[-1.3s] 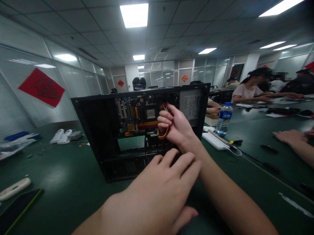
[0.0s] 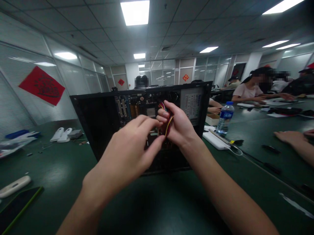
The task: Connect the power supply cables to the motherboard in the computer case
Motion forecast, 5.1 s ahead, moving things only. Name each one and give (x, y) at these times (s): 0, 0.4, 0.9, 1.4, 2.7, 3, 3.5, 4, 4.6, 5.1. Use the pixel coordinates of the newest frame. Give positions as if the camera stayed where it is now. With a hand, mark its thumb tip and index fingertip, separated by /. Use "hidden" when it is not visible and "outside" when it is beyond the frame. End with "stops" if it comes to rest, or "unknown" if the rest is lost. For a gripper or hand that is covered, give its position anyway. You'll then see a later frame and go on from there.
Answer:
multicolored power cable bundle with black connector: (167, 122) (160, 119) (158, 122) (156, 127) (149, 128) (146, 129) (145, 127) (145, 132) (148, 135) (150, 137)
left hand: (168, 145)/(168, 130) (164, 135)/(161, 135) (155, 137)/(153, 142) (155, 127)/(156, 128) (147, 125)/(148, 117) (147, 120)/(145, 112) (149, 117)/(146, 111) (148, 118)/(150, 115) (146, 126)/(150, 120) (149, 132)/(150, 129)
right hand: (165, 99)/(168, 109) (162, 104)/(162, 108) (164, 104)/(165, 108) (158, 106)/(161, 111) (150, 116)/(152, 121) (147, 121)/(151, 126) (146, 119)/(151, 126) (153, 124)/(144, 121) (162, 130)/(159, 129) (161, 133)/(159, 131)

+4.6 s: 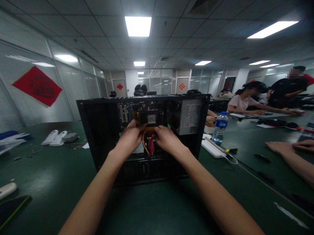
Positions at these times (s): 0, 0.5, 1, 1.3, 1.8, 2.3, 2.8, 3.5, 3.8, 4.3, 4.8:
multicolored power cable bundle with black connector: (149, 141) (150, 143) (149, 145) (149, 146) (147, 145) (147, 146) (147, 146) (149, 146) (150, 146) stops
left hand: (148, 132)/(151, 126) (149, 138)/(151, 135) (149, 143)/(154, 141) (150, 142)/(155, 142) (150, 143)/(154, 142) (150, 141)/(151, 141) (149, 141)/(150, 143) (151, 140)/(152, 140) (155, 142)/(152, 147) (154, 149)/(151, 153) (155, 150)/(151, 153)
right hand: (162, 137)/(159, 136) (161, 140)/(159, 138) (158, 143)/(158, 141) (158, 143)/(157, 141) (158, 143)/(157, 142) (157, 144)/(156, 141) (157, 145)/(155, 143) (158, 140)/(154, 140) (159, 138)/(156, 137) (160, 141)/(157, 139) (160, 141)/(158, 140)

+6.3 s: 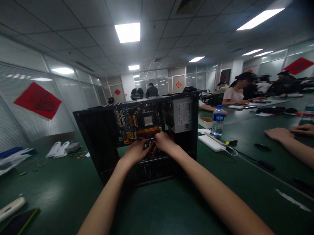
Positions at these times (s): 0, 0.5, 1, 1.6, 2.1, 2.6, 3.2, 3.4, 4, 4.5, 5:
multicolored power cable bundle with black connector: (152, 147) (153, 147) (150, 146) (150, 147) (150, 148) (146, 156) (148, 153) (148, 153) (149, 150) (149, 149) (151, 146)
left hand: (154, 148)/(153, 144) (155, 145)/(154, 143) (150, 142)/(152, 142) (150, 141)/(151, 142) (151, 142)/(151, 143) (154, 148)/(157, 143) (154, 148)/(158, 144) (155, 149)/(160, 145) (149, 140)/(149, 142) (147, 143)/(149, 143) (149, 135)/(152, 137)
right hand: (161, 141)/(160, 141) (161, 140)/(161, 141) (161, 141)/(160, 141) (161, 142)/(159, 141) (155, 137)/(154, 137) (144, 150)/(140, 142) (145, 150)/(142, 141) (145, 149)/(142, 141) (153, 145)/(153, 149) (156, 158)/(158, 157) (150, 135)/(151, 140)

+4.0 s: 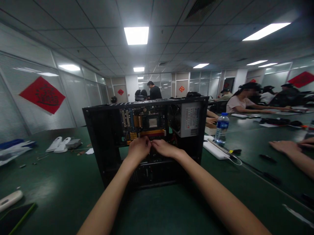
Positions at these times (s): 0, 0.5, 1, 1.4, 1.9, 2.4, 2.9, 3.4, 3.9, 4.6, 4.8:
multicolored power cable bundle with black connector: (152, 152) (151, 151) (154, 148) (152, 147) (151, 160) (153, 153) (153, 142) (159, 148) (159, 146) stops
left hand: (152, 142)/(151, 143) (150, 144)/(151, 145) (153, 137)/(155, 139) (160, 146)/(160, 143) (151, 165)/(152, 168) (157, 156)/(156, 154) (153, 154)/(158, 132) (157, 155)/(165, 132) (153, 147)/(162, 122) (152, 144)/(155, 126) (152, 140)/(153, 128)
right hand: (156, 147)/(155, 151) (158, 161)/(159, 160) (154, 137)/(155, 141) (164, 125)/(162, 132) (154, 131)/(155, 140) (156, 166)/(169, 169) (156, 156)/(163, 160) (156, 146)/(166, 158) (155, 140)/(159, 151) (157, 139)/(150, 136) (156, 139)/(151, 138)

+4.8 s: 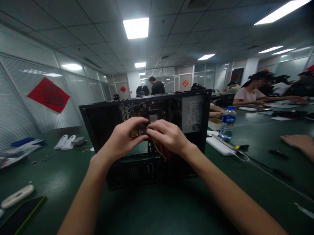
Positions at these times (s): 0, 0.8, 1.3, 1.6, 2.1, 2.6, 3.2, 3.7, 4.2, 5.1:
left hand: (151, 137)/(152, 125) (154, 137)/(156, 135) (153, 141)/(156, 140) (153, 142)/(155, 138) (153, 141)/(157, 140) (152, 142)/(154, 138) (152, 141)/(156, 140) (153, 141)/(157, 141) (153, 141)/(154, 140) (154, 141)/(153, 140)
right hand: (155, 136)/(150, 135) (162, 135)/(158, 135) (164, 137)/(162, 137) (165, 140)/(162, 139) (163, 142)/(160, 140) (163, 143)/(160, 141) (163, 143)/(160, 142) (163, 144)/(160, 142) (163, 144)/(161, 143) (163, 141)/(159, 141)

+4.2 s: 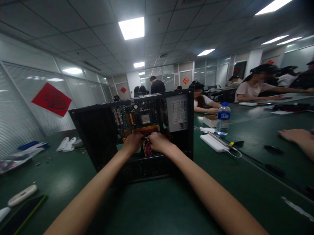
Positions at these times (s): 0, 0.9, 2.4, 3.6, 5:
left hand: (147, 141)/(149, 140) (148, 141)/(147, 140) (150, 150)/(148, 154) (152, 150)/(149, 153) (150, 146)/(149, 141)
right hand: (156, 144)/(154, 143) (156, 140)/(152, 140) (157, 141)/(155, 140) (159, 139)/(156, 139) (158, 137)/(156, 138)

